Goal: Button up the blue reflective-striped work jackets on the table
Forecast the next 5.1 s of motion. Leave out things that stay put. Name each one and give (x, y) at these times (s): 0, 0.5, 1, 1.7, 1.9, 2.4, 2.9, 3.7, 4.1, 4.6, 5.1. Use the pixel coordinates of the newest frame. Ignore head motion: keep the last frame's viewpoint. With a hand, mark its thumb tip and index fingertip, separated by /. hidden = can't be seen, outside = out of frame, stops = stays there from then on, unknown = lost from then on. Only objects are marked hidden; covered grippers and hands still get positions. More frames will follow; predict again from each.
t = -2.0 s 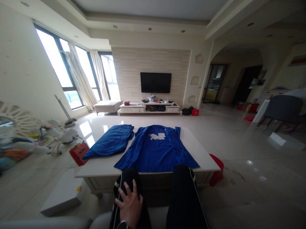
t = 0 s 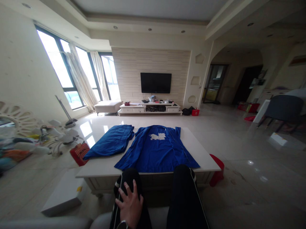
right hand: (103, 201)/(97, 204) (101, 201)/(92, 204) (101, 201)/(91, 206) (99, 202)/(90, 207) (98, 202)/(89, 207) (99, 201)/(88, 208) (99, 201)/(89, 207) (100, 200)/(91, 206) (101, 202)/(93, 205) (100, 203)/(92, 208) (101, 201)/(90, 208)

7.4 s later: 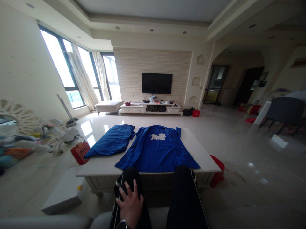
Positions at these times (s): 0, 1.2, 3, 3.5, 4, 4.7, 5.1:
left hand: (140, 195)/(135, 180) (140, 195)/(134, 181) (138, 195)/(134, 181) (128, 185)/(126, 179) (120, 162)/(121, 162) (150, 162)/(152, 161) (149, 169)/(149, 160)
right hand: (100, 201)/(88, 207) (96, 212)/(84, 220) unknown

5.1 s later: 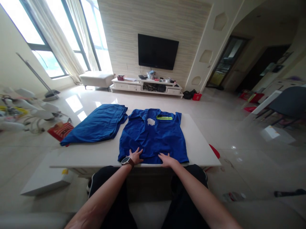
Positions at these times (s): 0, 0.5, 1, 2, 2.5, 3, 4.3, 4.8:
blue work jacket with yellow reflective stripes: (153, 135) (153, 130) (153, 128) stops
left hand: (142, 160)/(143, 149) (144, 153)/(144, 150) (152, 148)/(154, 148) (149, 135)/(154, 136) (152, 133)/(151, 134) stops
right hand: (161, 166)/(157, 155) (161, 147)/(159, 149) (160, 128)/(163, 127) (154, 132)/(154, 132) (155, 133)/(154, 133) (154, 132)/(154, 133) stops

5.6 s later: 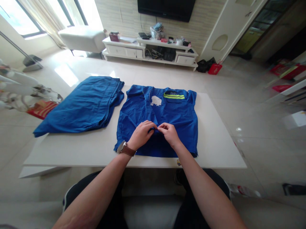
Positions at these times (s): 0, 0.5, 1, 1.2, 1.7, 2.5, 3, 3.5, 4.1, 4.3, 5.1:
blue work jacket with yellow reflective stripes: (157, 120) (157, 120) (157, 120) (157, 120) (157, 119) (157, 120) (156, 120) (156, 120) (157, 121) (155, 125) (155, 128)
left hand: (153, 131)/(158, 130) (155, 130)/(156, 133) (153, 130)/(156, 130) (152, 128)/(155, 128) (152, 128)/(154, 128) (152, 129)/(156, 128) (155, 126)/(155, 130) (152, 129)/(151, 132) (142, 145)/(147, 148) (139, 163)/(141, 160) (150, 148)/(151, 149)
right hand: (158, 128)/(158, 130) (158, 128)/(159, 129) (158, 127)/(158, 128) (160, 127)/(159, 126) (157, 128)/(158, 127) (157, 129)/(157, 130) (158, 130)/(157, 130) (158, 144)/(158, 145) (166, 145)/(162, 142) (165, 152)/(164, 154) (159, 141)/(156, 143)

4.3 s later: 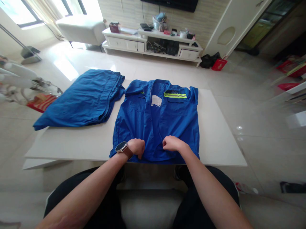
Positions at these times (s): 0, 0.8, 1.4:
left hand: (139, 158)/(141, 156) (151, 144)/(152, 145) (156, 137)/(156, 137)
right hand: (166, 149)/(164, 151) (160, 138)/(157, 139) (161, 135)/(158, 135)

